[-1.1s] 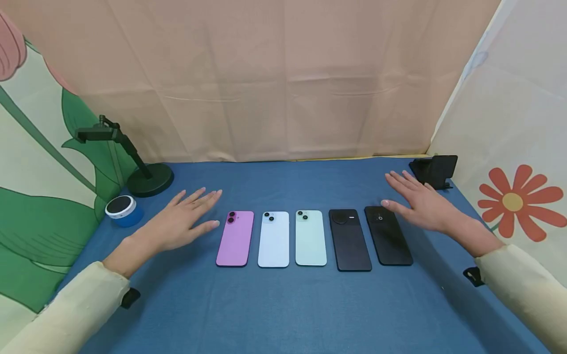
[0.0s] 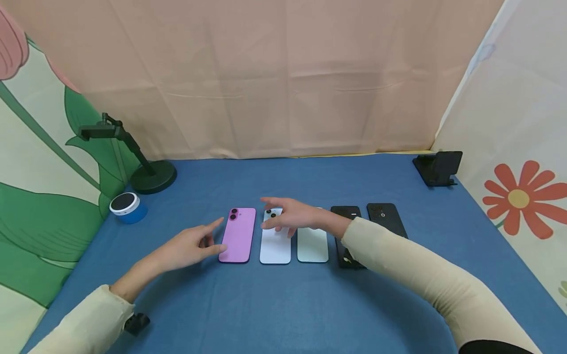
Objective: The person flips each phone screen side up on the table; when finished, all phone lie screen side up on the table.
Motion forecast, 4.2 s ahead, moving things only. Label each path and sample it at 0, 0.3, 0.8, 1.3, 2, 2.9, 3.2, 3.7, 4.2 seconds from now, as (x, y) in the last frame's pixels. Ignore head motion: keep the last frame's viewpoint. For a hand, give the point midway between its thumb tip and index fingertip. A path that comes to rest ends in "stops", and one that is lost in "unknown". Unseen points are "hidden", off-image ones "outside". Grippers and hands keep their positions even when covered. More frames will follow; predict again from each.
left hand: (221, 234) (225, 243) (228, 245) (228, 245) (228, 245) (227, 245) (227, 246) (232, 246) (244, 245)
right hand: (258, 212) (247, 216) (244, 210) (241, 208) (244, 208) (243, 214) stops

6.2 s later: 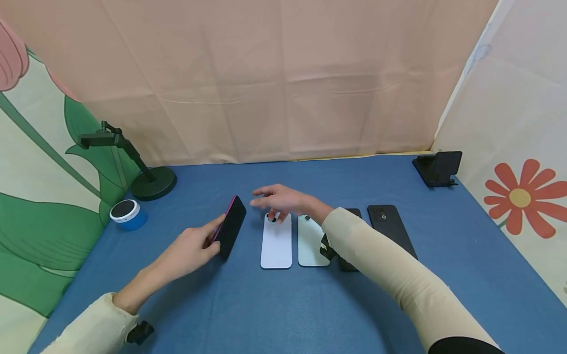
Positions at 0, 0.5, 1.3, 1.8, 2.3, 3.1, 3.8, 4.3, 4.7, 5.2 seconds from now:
pink phone: (229, 228) (227, 222) (232, 215) (235, 215) (235, 218) (234, 233) (236, 237) stops
left hand: (219, 229) (210, 222) (216, 220) (221, 220) (221, 224) (220, 238) (221, 241) (223, 244) (226, 251) (226, 252)
right hand: (249, 199) (247, 200) (242, 198) (241, 198) (241, 201) (241, 215) (241, 220) stops

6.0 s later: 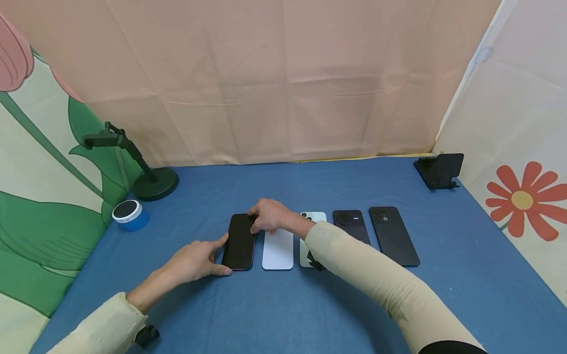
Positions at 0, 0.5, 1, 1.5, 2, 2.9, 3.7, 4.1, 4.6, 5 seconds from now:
left hand: (227, 253) (233, 241) (260, 241) (268, 252) stops
right hand: (244, 222) (250, 212) (277, 211) (282, 216) (279, 214) (278, 213) (277, 217) (279, 219) stops

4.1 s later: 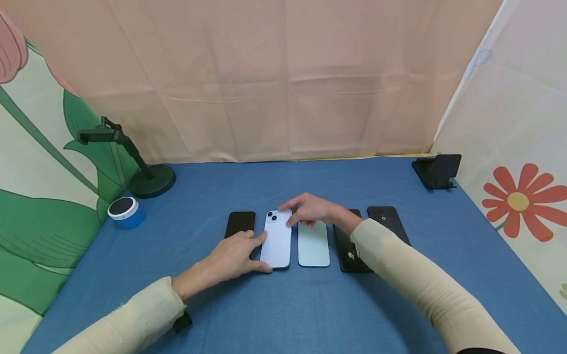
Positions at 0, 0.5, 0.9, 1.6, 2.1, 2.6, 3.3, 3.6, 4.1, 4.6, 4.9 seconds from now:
pale blue phone: (276, 239) (277, 239) (277, 239) (277, 238) (277, 237) (275, 235) (267, 228) (265, 224) (267, 218) (271, 216) (273, 218)
left hand: (265, 252) (264, 253) (265, 252) (281, 251) (282, 250) (276, 245) (256, 227) (250, 222) (250, 220) (257, 221) (260, 226)
right hand: (277, 218) (278, 219) (279, 219) (278, 218) (277, 218) (276, 211) (280, 201) stops

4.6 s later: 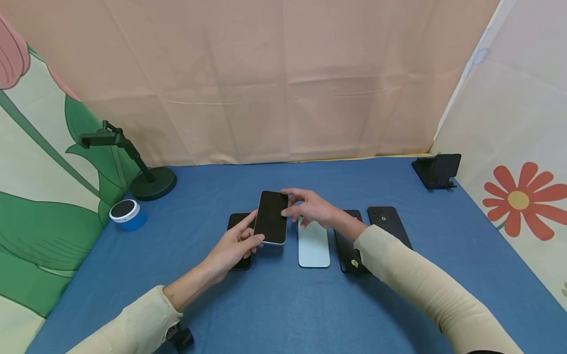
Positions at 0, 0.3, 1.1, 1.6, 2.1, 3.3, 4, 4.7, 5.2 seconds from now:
pale blue phone: (271, 217) (273, 219) (274, 231) stops
left hand: (257, 222) (260, 227) (262, 237) (262, 242) (263, 243) (266, 247) (266, 252) (267, 252) (293, 238)
right hand: (277, 201) (278, 203) (277, 214) (276, 220) (277, 219) (280, 218) (278, 220) (279, 218) (301, 205)

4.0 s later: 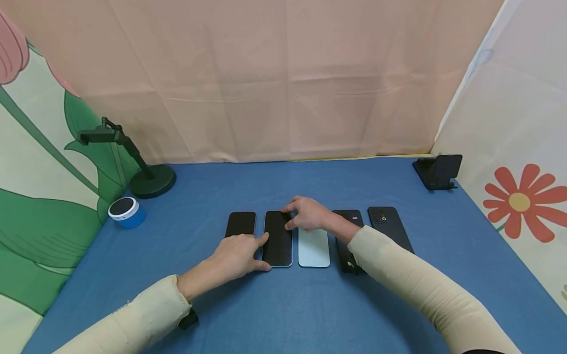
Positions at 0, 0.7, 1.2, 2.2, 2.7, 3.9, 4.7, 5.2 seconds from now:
left hand: (266, 252) (267, 251) (293, 238) (303, 250) (303, 251) (302, 250) (302, 251) (312, 249)
right hand: (279, 219) (280, 217) (301, 205) (311, 212) (311, 213) (311, 215) stops

